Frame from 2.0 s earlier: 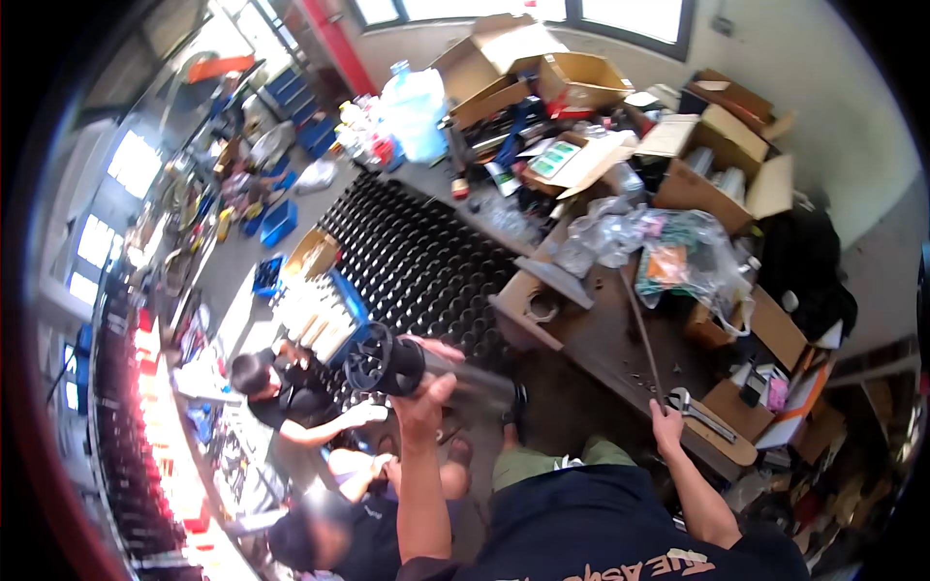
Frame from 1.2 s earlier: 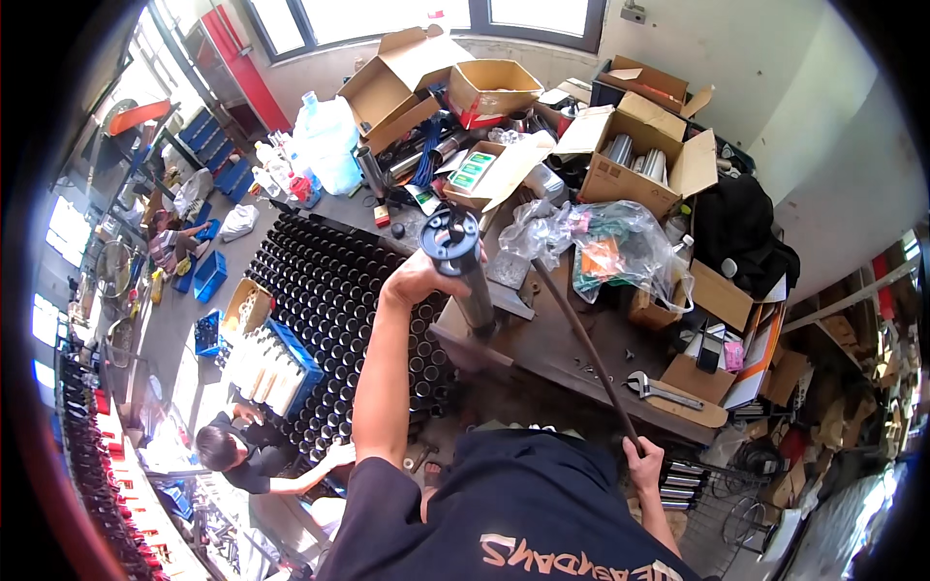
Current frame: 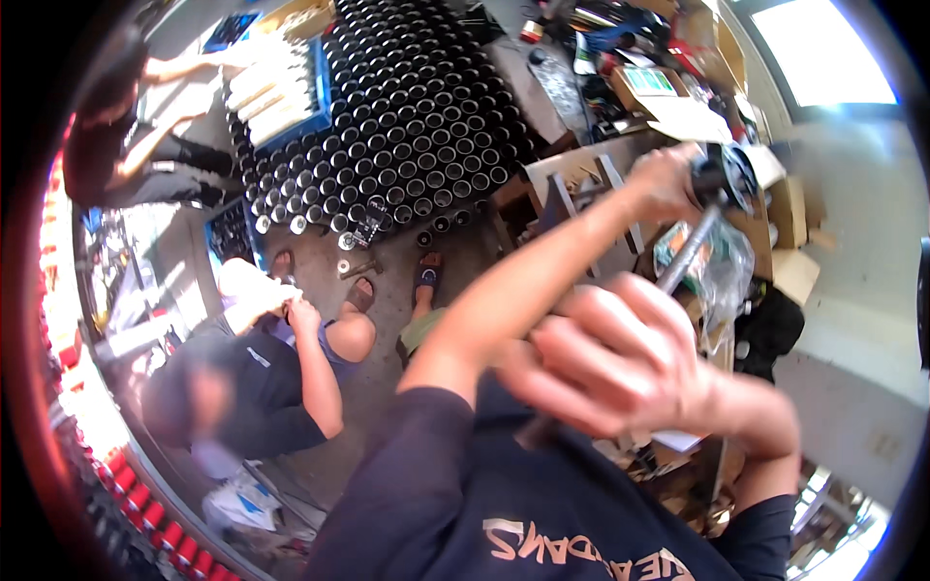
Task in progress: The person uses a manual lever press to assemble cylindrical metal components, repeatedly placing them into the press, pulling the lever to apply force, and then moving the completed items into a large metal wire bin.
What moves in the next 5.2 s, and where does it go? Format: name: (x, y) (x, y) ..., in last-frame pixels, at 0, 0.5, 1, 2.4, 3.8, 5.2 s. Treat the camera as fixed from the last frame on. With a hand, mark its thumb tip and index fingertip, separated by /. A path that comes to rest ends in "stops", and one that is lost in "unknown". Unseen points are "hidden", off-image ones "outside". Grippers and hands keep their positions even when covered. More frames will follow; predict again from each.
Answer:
steel cylinder with black end caps: (661, 189) (651, 209) (678, 209) (678, 209) (678, 209) (690, 202)
long dark metal rod: (676, 269) (766, 207) (731, 203) (696, 213) (697, 128) (733, 303)
left hand: (701, 217)/(697, 169) (708, 221)/(703, 192) (751, 323)/(725, 314) (781, 135)/(774, 133) (628, 118)/(591, 88) (620, 212)/(644, 221)
right hand: (548, 373)/(531, 358) (709, 67)/(706, 73) (729, 84)/(732, 88) (543, 325)/(528, 360) (764, 166)/(765, 167) (705, 352)/(703, 352)

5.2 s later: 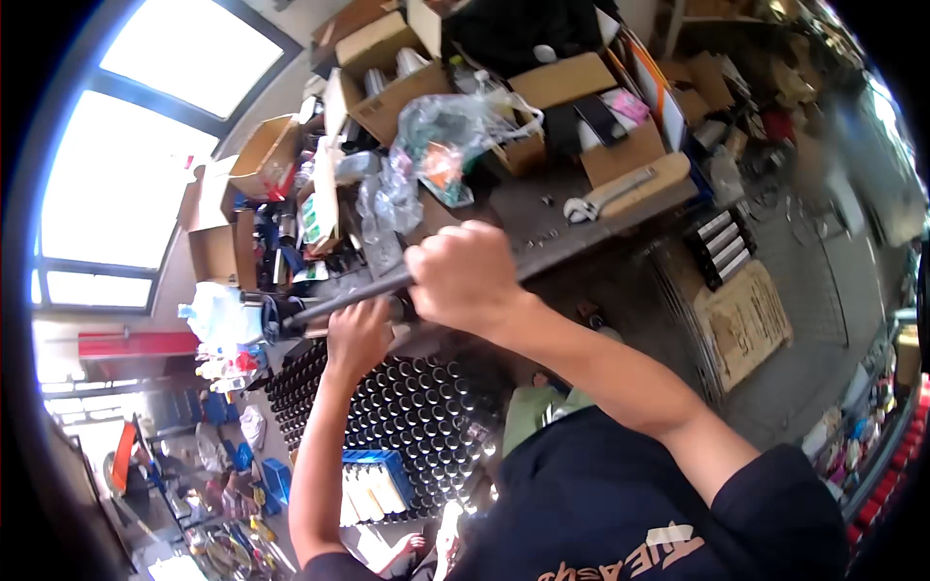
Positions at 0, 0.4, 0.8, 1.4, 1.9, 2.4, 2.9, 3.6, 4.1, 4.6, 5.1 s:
steel cylinder with black end caps: (331, 315) (348, 330) (391, 379) (398, 371) (399, 364) (413, 358) (336, 315) (338, 309) (342, 300) (333, 311) (328, 341)
long dark metal rod: (363, 293) (537, 172) (550, 241) (509, 239) (528, 237) (494, 241) (384, 254) (368, 225) (373, 224) (392, 188) (528, 239)
left hand: (376, 337)/(374, 320) (354, 370)/(328, 339) (371, 386)/(417, 378) (362, 373)/(415, 340) (368, 361)/(407, 336) (394, 359)/(426, 333) (330, 323)/(338, 305) (335, 305)/(363, 294) (347, 299)/(387, 297) (336, 317)/(345, 306) (348, 361)/(366, 306)
right hand: (435, 277)/(438, 276) (659, 237)/(674, 235) (626, 294)/(635, 299) (567, 266)/(574, 277) (590, 263)/(603, 278) (611, 268)/(635, 279) (543, 194)/(563, 189) (479, 103)/(509, 109) (495, 100)/(520, 108) (508, 103)/(531, 109) (615, 256)/(635, 274)

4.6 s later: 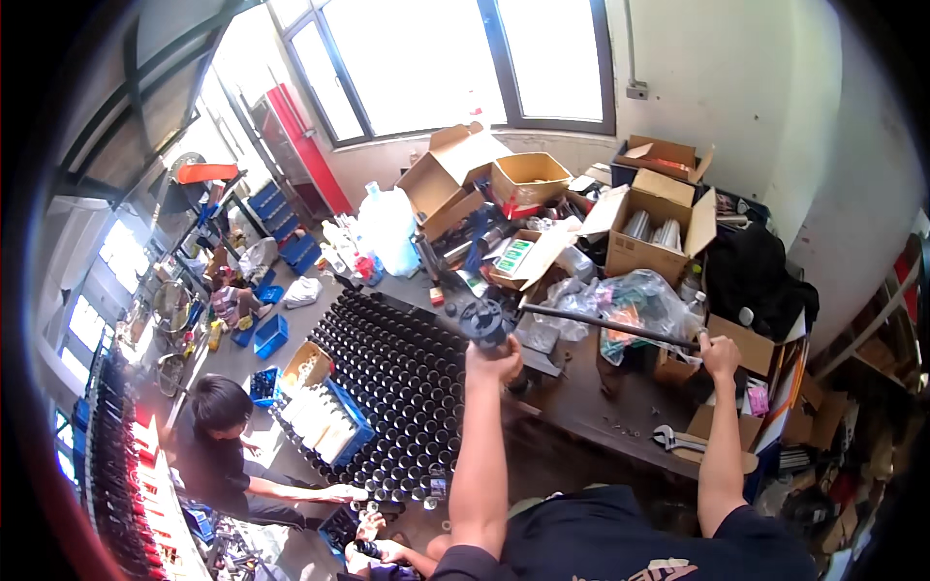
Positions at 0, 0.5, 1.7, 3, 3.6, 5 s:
steel cylinder with black end caps: (491, 334) (519, 365) (503, 390) (485, 395) (485, 413) outside
long dark metal rod: (610, 325) (645, 427) (635, 428) stops
left hand: (486, 338)/(499, 340) (514, 385)/(544, 371) (471, 378)/(529, 387) (460, 383)/(505, 378) (467, 410)/(515, 424) (612, 547)/(602, 543)
right hand: (703, 337)/(710, 353) (657, 485)/(655, 508) (656, 487)/(651, 498) (635, 526)/(635, 536) (561, 481)/(560, 476) (688, 580)/outside

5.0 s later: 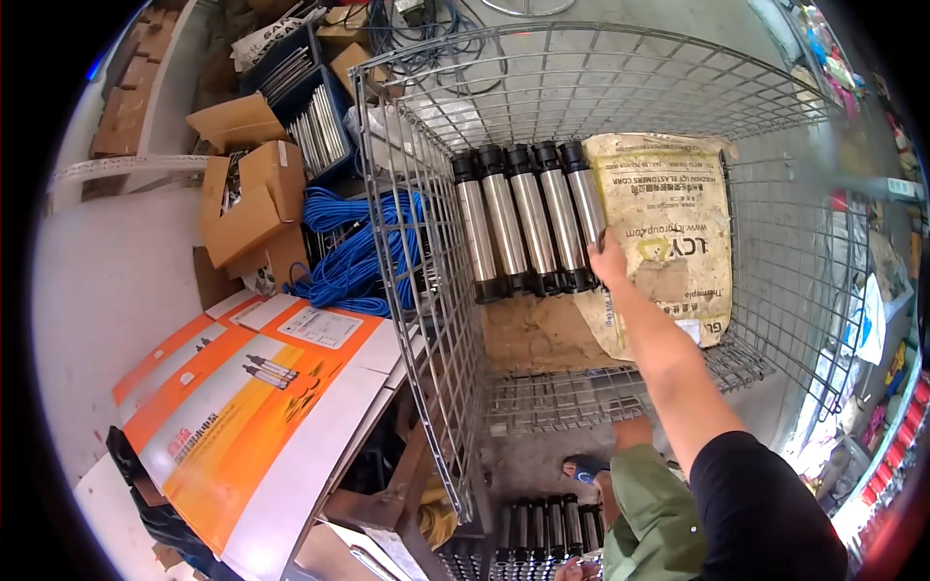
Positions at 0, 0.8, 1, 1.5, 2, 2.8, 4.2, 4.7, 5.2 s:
steel cylinder with black end caps: (587, 212) (583, 261) stops
steel cylinder with black end caps: hidden hidden hidden hidden hidden hidden (592, 526) outside outside
right hand: (587, 244)/(604, 230) (650, 401)/(653, 383) (570, 455)/(576, 434) (546, 501)/(547, 484) (538, 502)/(540, 483) (545, 485)/(549, 466) (440, 560)/(442, 555) (463, 558)/(466, 554) outside

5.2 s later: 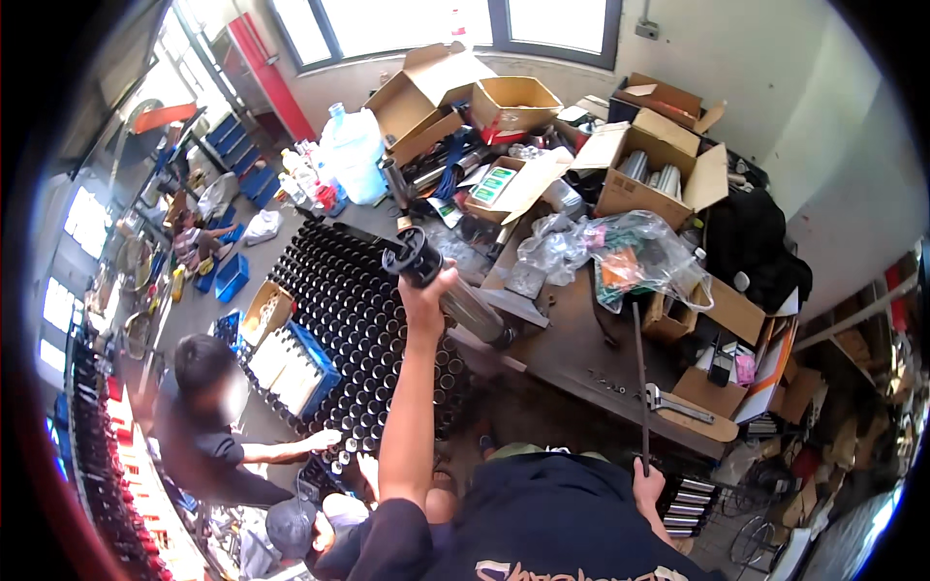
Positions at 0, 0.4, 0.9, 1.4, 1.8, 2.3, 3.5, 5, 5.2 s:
long dark metal rod: (642, 385) (616, 373) (598, 380) (590, 339) (413, 340) (415, 271) (444, 205) (571, 327) (538, 303)
steel cylinder with black end caps: (453, 293) (481, 269) (494, 293) (494, 279) (477, 295) stops
left hand: (454, 273)/(444, 260) (481, 253)/(483, 230) (496, 307)/(505, 268) (520, 290)/(499, 254) (517, 290)/(480, 283) (586, 201)/(628, 211) (375, 300)/(361, 304) (510, 290)/(479, 262) (508, 295)/(484, 260)
right hand: (639, 460)/(641, 473) (625, 484)/(629, 498) (620, 479)/(626, 492) (655, 422)/(668, 412) (486, 458)/(470, 459) (349, 299)/(342, 298) (556, 118)/(554, 133) (635, 406)/(651, 412) (633, 415)/(640, 417)

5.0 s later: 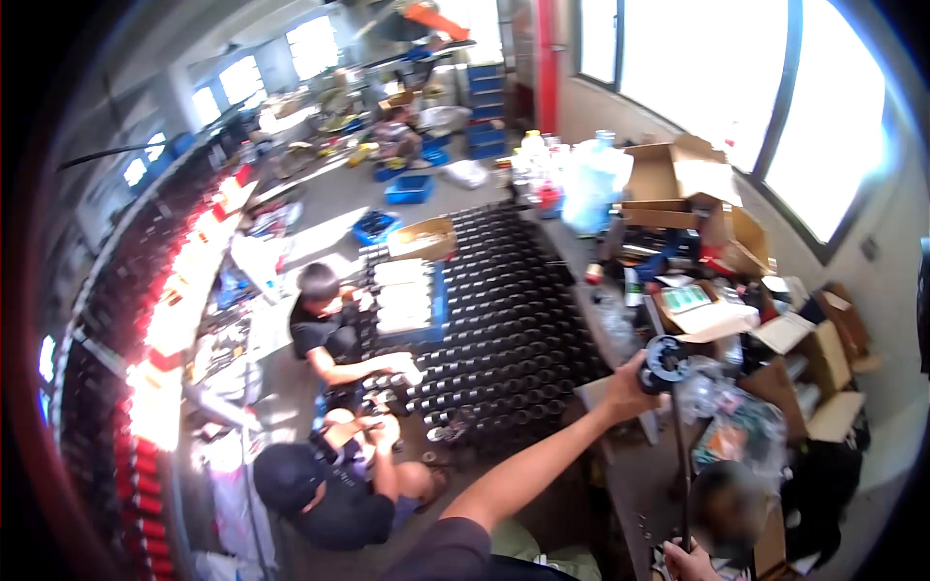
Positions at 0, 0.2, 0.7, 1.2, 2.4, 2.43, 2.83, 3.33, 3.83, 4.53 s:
long dark metal rod: (682, 458) (671, 423) (648, 425) (621, 427) (673, 336) (672, 337) (688, 355) (683, 370) (710, 392) (645, 514)
steel cylinder with black end caps: (647, 381) (643, 383) (647, 371) (642, 386) (642, 386) (642, 386) (642, 386) (642, 386) (647, 375) (582, 452)
left hand: (666, 396)/(661, 357) (664, 399)/(667, 359) (660, 410)/(688, 386) (589, 430)/(600, 414) (567, 307)/(548, 301) (566, 300)/(548, 294) (600, 297)/(583, 290) (604, 294)/(596, 285) (634, 385)/(634, 380) (586, 451)/(560, 443)
right hand: (664, 551)/(670, 564) (654, 556)/(656, 562) (528, 529)/(514, 545) (499, 453)/(495, 449) (756, 367)/(764, 366) (759, 374)/(766, 373) (770, 409)/(780, 399) (756, 446)/(765, 440) (785, 447)/(790, 457) (602, 575)/outside

